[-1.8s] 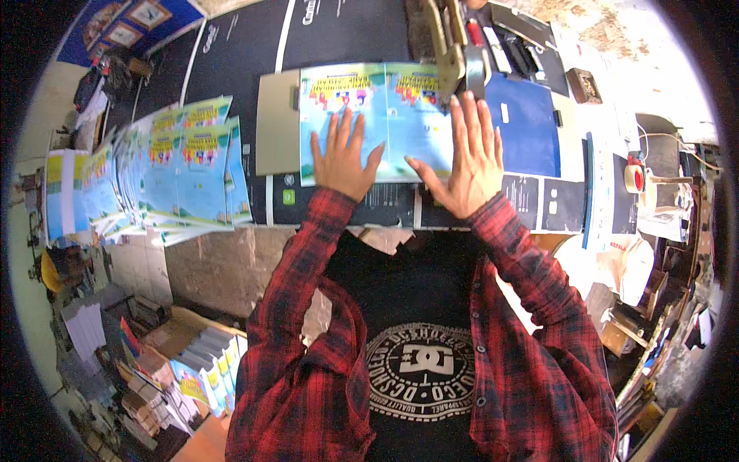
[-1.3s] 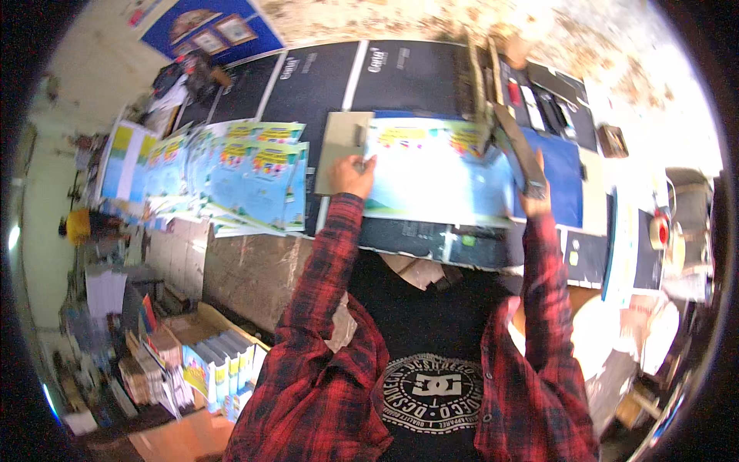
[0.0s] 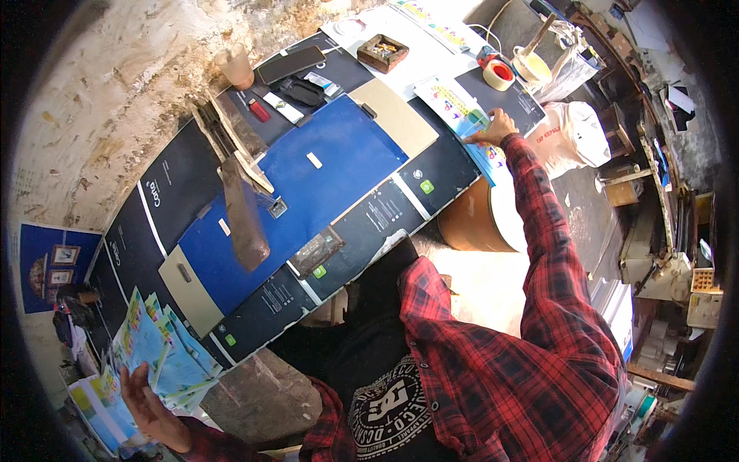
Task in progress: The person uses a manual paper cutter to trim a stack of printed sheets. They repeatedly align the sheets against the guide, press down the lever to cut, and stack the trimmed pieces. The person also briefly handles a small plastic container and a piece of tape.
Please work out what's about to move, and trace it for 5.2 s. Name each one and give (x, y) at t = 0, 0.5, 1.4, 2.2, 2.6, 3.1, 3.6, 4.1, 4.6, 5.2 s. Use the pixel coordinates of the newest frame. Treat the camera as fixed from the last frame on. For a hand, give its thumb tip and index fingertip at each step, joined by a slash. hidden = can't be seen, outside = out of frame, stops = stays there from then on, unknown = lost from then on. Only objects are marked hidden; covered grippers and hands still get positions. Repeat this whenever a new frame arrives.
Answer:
light blue printed booklet: (460, 119) (462, 116) (394, 293) (308, 206) (323, 188) (327, 181) (327, 180) (326, 178) (327, 178) (325, 171)
left hand: (145, 388)/(126, 366) (342, 368)/(332, 338) (351, 344)/(323, 309) (233, 261)/(244, 254) (248, 225)/(252, 224) (251, 222)/(253, 221) (248, 221)/(252, 219) (265, 227)/(259, 228) (287, 229)/(259, 211) (301, 233)/(273, 215)
right hand: (466, 142)/(492, 114) (468, 132)/(486, 119) (393, 277)/(389, 281) (301, 216)/(303, 181) (316, 187)/(323, 150) (318, 180)/(321, 145) (314, 180)/(316, 144) (324, 175)/(324, 140) (298, 183)/(300, 150) (344, 153)/(348, 121)

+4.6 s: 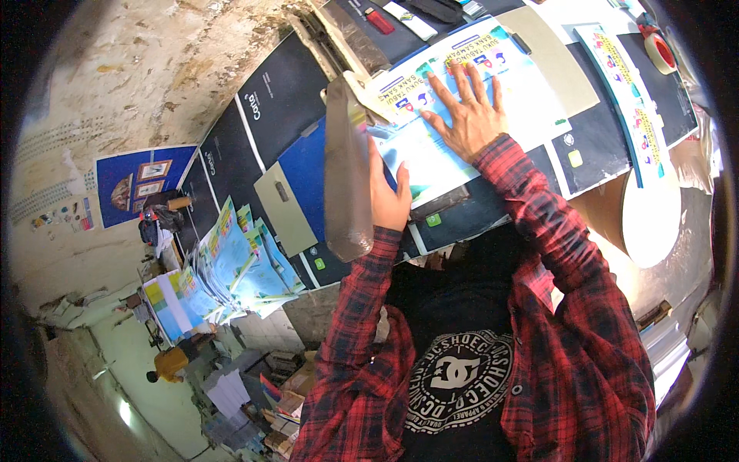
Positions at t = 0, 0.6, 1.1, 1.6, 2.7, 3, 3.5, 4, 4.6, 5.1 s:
long-handled metal stapler press lever: (348, 171) (348, 171) (278, 150) (348, 144) (317, 184) (317, 184) (339, 152) (345, 164) stops
light blue printed booklet: (462, 113) (457, 104) (451, 112) (456, 110) (458, 102) (413, 125) (414, 128) (436, 121) (371, 156) (382, 151)
left hand: (405, 163)/(374, 138) (421, 170)/(391, 143) (425, 160)/(390, 137) (426, 161)/(393, 135) (399, 163)/(379, 141) (391, 169)/(370, 148) (391, 169)/(371, 147) (366, 147)/(364, 155) (302, 185)/(312, 183) (358, 172)/(324, 155)
right hand: (426, 112)/(432, 73) (485, 86)/(492, 49) (307, 159)/(267, 120) (387, 201)/(379, 129) (513, 70)/(516, 38) (285, 89)/(315, 32) (381, 202)/(358, 141) (499, 103)/(523, 59) (419, 161)/(428, 118) (433, 149)/(449, 110)

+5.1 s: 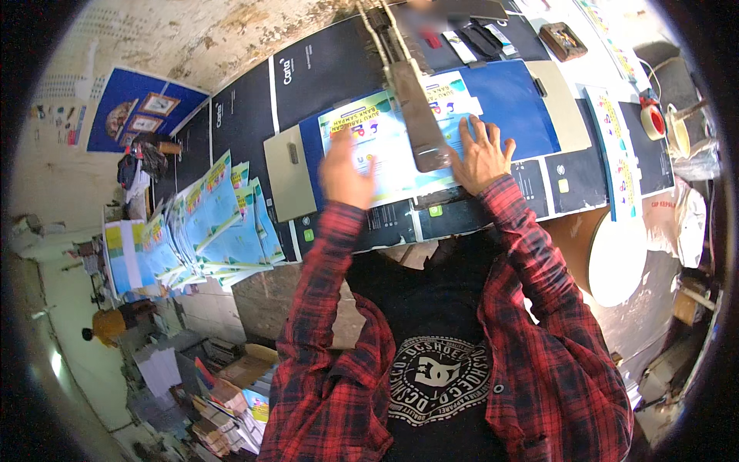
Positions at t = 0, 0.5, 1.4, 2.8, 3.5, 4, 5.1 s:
long-handled metal stapler press lever: (418, 118) (418, 118) (418, 118) (381, 106) (421, 113) stops
light blue printed booklet: (402, 141) (408, 143) (406, 140) (369, 153) (277, 187) (206, 201) (206, 201)
light blue printed booklet: (615, 150) (615, 150) (615, 150) (615, 150) (615, 150) (615, 144) (537, 195)
left hand: (374, 154)/(347, 130) (424, 164)/(394, 137) (419, 165)/(390, 138) (339, 179)/(306, 163) (214, 216)/(211, 201) (191, 225)/(184, 214) (487, 233)/(478, 186)
right hand: (447, 151)/(467, 123) (362, 75)/(361, 12) (492, 84)/(491, 87) (383, 143)/(379, 94) (499, 174)/(512, 143) (606, 162)/(636, 159) (561, 187)/(565, 186)

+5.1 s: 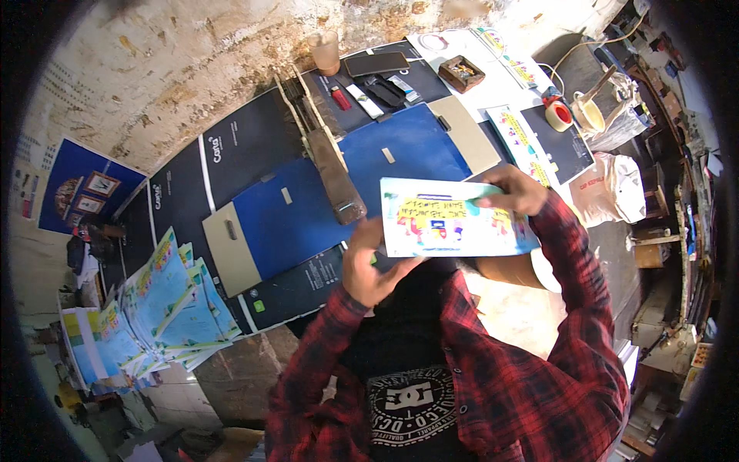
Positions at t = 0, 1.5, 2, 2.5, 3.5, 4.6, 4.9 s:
light blue printed booklet: (456, 218) (376, 182) (396, 170) (409, 165) (406, 166) (374, 177) (361, 185)
left hand: (419, 264)/(402, 226) (299, 213)/(306, 206) (300, 200)/(304, 201) (320, 193)/(322, 197) (321, 193)/(324, 196) (359, 223)/(332, 198) (364, 215)/(337, 194)
right hand: (478, 205)/(483, 203) (396, 156)/(403, 131) (381, 171)/(392, 145) (387, 167)/(401, 137) (367, 172)/(393, 133) (383, 166)/(393, 130) (378, 110)/(393, 71)

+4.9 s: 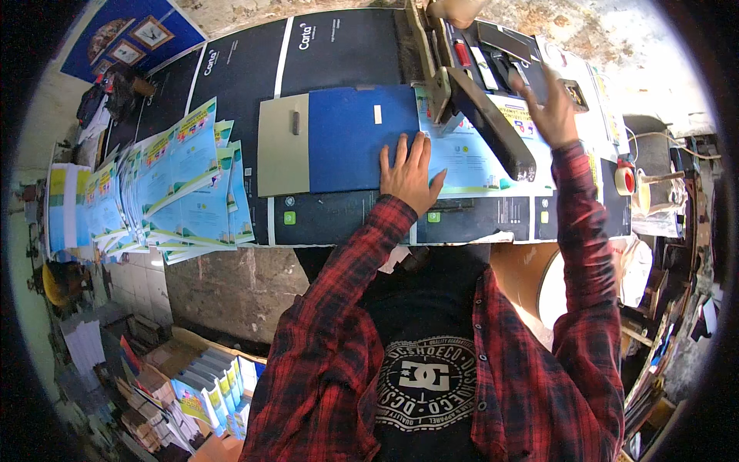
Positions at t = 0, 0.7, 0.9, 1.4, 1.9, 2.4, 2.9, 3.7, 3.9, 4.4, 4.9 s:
long-handled metal stapler press lever: (491, 125) (463, 113) (486, 118) (490, 121) (490, 121) (490, 121) (490, 121) (490, 121) (490, 121) (490, 121) (472, 109)
light blue printed booklet: (485, 144) (492, 146) (483, 144) (483, 141) (472, 142) (454, 140) stops
left hand: (442, 172)/(424, 138) (441, 173)/(425, 138) (439, 171)/(429, 135) (436, 166)/(433, 134) (429, 165)/(425, 135) (419, 166)/(406, 134) (450, 165)/(424, 127) (438, 164)/(423, 126) unknown
right hand: (516, 85)/(538, 61) (422, 166)/(469, 109) (473, 106)/(457, 73) (505, 145)/(545, 117) (501, 145)/(536, 117) (496, 134)/(511, 116) (484, 140)/(514, 118) (492, 146)/(511, 122) (487, 145)/(505, 121) (492, 143)/(517, 115) (472, 134)/(446, 100)

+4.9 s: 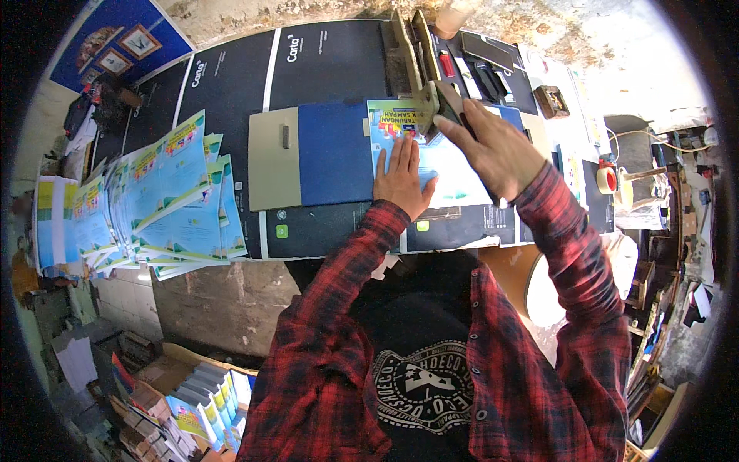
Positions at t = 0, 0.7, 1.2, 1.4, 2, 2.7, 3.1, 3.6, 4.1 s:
long-handled metal stapler press lever: (462, 125) (456, 129) (480, 141) (480, 141) (480, 141) (480, 141) (480, 141) (480, 141) (462, 113)
light blue printed booklet: (439, 154) (441, 153) (437, 156) (441, 156) (436, 157) (383, 154) (397, 154) stops
left hand: (434, 177)/(414, 141) (433, 180)/(411, 142) (383, 158)/(360, 155) (371, 143)/(367, 147) (360, 146)/(356, 157) (311, 148)/(308, 155) (314, 147)/(310, 155) (389, 182)/(380, 152) (397, 178)/(384, 152)
right hand: (462, 148)/(437, 117) (440, 167)/(453, 117) (474, 175)/(495, 149) (469, 177)/(490, 151) (479, 167)/(500, 146) unknown

